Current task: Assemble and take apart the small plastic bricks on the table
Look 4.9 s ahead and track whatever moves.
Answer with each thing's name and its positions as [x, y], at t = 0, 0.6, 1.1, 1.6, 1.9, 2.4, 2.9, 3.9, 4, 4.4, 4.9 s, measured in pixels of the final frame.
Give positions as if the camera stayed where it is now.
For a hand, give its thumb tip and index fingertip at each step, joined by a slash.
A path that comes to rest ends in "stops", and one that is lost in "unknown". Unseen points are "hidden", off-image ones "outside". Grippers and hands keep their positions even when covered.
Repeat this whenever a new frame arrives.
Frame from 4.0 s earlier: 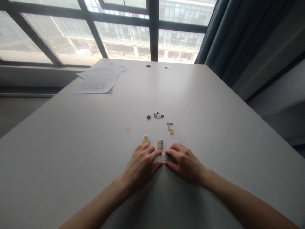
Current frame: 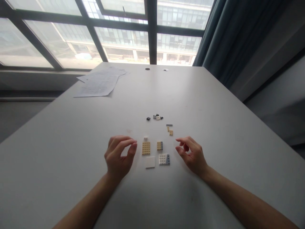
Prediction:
long narrow gray plate: [169, 125] [169, 125] [169, 125] [169, 125] [166, 136] [160, 159] [158, 159] [175, 157] [175, 156] [175, 157] [171, 159]
left hand: [134, 144]/[135, 144] [136, 144]/[134, 139] [134, 141]/[134, 137] [135, 142]/[135, 138] [146, 151]/[147, 146] [150, 162]/[156, 158] [153, 162]/[154, 160] [162, 175]/[163, 162] [164, 182]/[166, 164] [167, 193]/[170, 167] [168, 191]/[170, 168]
right hand: [179, 147]/[176, 142] [181, 144]/[179, 140] [182, 142]/[179, 137] [172, 124]/[170, 125] [170, 135]/[169, 136] [162, 155]/[163, 163] [163, 158]/[162, 162] [180, 155]/[178, 157] [181, 156]/[179, 158] [177, 162]/[176, 155] [174, 163]/[171, 155]

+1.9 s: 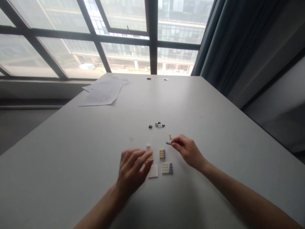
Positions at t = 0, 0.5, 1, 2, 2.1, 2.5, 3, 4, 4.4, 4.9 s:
long narrow gray plate: [169, 143] [164, 167] [162, 166] [178, 165] [178, 164] [178, 164] [174, 167] stops
black square brick: [150, 127] [150, 127] [150, 127] [150, 127] [150, 127] [150, 127] [150, 127] [150, 127] [154, 126] [162, 151]
left hand: [149, 159]/[151, 154] [154, 169]/[160, 166] [157, 170]/[158, 167] [166, 183]/[166, 170] [168, 191]/[169, 172] [172, 203]/[173, 176] [172, 201]/[174, 176] [152, 133]/[150, 128] [154, 129]/[153, 129] [160, 153]/[164, 156]
right hand: [172, 142]/[172, 143] [166, 163]/[166, 171] [167, 166]/[165, 170] [183, 163]/[181, 164] [184, 164]/[182, 166] [180, 170]/[179, 162] [177, 171]/[174, 163] [178, 167]/[175, 161] [180, 164]/[177, 158] [165, 161]/[165, 152]

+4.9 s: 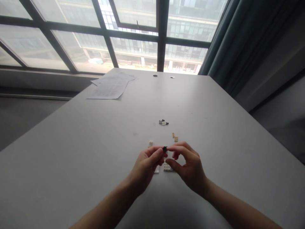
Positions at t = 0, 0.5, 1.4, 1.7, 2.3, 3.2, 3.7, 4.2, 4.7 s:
black square brick: [165, 149] [168, 152] [177, 146] [176, 148] [173, 150] stops
small gray plate: hidden hidden hidden hidden hidden hidden [168, 142] [169, 150] [160, 141]
small gray plate: hidden hidden hidden hidden hidden hidden [169, 142] [172, 149] [179, 148]
left hand: [163, 150]/[166, 154] [165, 153]/[168, 163] [160, 148]/[159, 149] [151, 142]/[151, 143] [151, 143]/[151, 143] [161, 123]/[161, 121] [169, 143]/[171, 139] [172, 154]/[174, 147] [156, 139]/[161, 138]
right hand: [168, 159]/[168, 149] [169, 158]/[168, 151] [175, 151]/[177, 147] [175, 151]/[175, 147] [174, 153]/[173, 150] [174, 151]/[173, 147] [175, 147]/[175, 141] [173, 151]/[172, 147] [180, 150]/[176, 145]

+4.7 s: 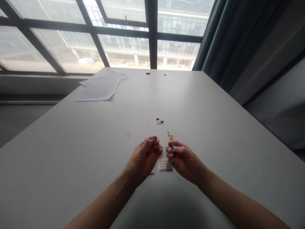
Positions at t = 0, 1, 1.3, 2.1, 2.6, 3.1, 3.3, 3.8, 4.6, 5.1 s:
small gray plate: [153, 141] [164, 151] hidden hidden [175, 150] stops
small gray plate: [173, 148] [168, 149] [171, 147] [178, 143] [179, 146] [179, 150] [179, 149] [183, 147] stops
left hand: [148, 140]/[154, 138] [167, 156]/[169, 149] [166, 159]/[170, 151] [164, 156]/[166, 148] [165, 160]/[169, 157] [163, 161]/[168, 158] [163, 160]/[168, 157] [164, 160]/[168, 158] [166, 160]/[168, 157] [178, 154]/[174, 150]
right hand: [173, 150]/[170, 144] [168, 153]/[170, 149] [167, 152]/[170, 150] [178, 145]/[176, 143] [177, 149]/[175, 151] [182, 148]/[178, 145] [183, 154]/[177, 148] [185, 148]/[182, 148] [180, 148]/[178, 151] [188, 148]/[180, 145]

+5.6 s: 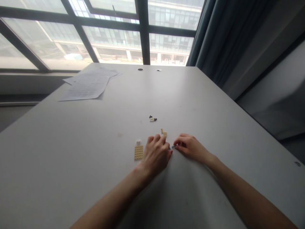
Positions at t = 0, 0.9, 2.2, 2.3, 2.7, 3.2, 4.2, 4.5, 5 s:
black square brick: [161, 147] [161, 147] [161, 147] [161, 147] [161, 147] [161, 147] [162, 154] [162, 152] [161, 147]
small white plate: [152, 120] [152, 120] [152, 120] [152, 119] [154, 120] [153, 121] [165, 148] hidden hidden
left hand: [171, 151]/[167, 150] [169, 151]/[165, 150] [151, 120]/[151, 118] [151, 119]/[151, 118] [153, 121]/[153, 122] [152, 123]/[152, 121] [158, 152]/[160, 148] [161, 155]/[162, 155] [162, 149]/[161, 147]
right hand: [178, 146]/[174, 147] [176, 149]/[171, 145] [173, 144]/[172, 145] [173, 144]/[172, 146] [173, 144]/[171, 146] [173, 144]/[171, 146] [167, 152]/[163, 145] [165, 150]/[163, 148] [174, 140]/[173, 140]

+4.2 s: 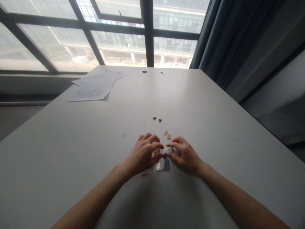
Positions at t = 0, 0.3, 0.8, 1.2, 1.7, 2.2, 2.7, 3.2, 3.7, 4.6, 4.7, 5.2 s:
black square brick: [165, 155] [166, 154] [165, 149] [165, 149] [165, 149] [165, 149] [165, 149] [165, 149] [165, 149] hidden hidden hidden
small white plate: [169, 150] hidden hidden hidden hidden hidden [177, 146] [177, 146] [177, 146] [176, 145] [176, 145] [178, 144]
left hand: [161, 154]/[163, 150] [164, 156]/[165, 156] [165, 150]/[165, 149] [171, 155]/[171, 152] [174, 151]/[171, 147] [169, 149]/[168, 142] [161, 170]/[159, 160] [161, 169]/[158, 163] [158, 162]/[158, 154] [172, 162]/[172, 148] [173, 161]/[173, 148] [172, 159]/[173, 146]
right hand: [170, 154]/[166, 146] [169, 152]/[167, 149] [177, 142]/[177, 142] [176, 151]/[171, 145] [175, 150]/[172, 145] [174, 149]/[172, 142] [169, 174]/[174, 161] [169, 169]/[170, 163] [179, 148]/[177, 143] [178, 147]/[175, 144] [178, 147]/[176, 145] [180, 143]/[178, 145]

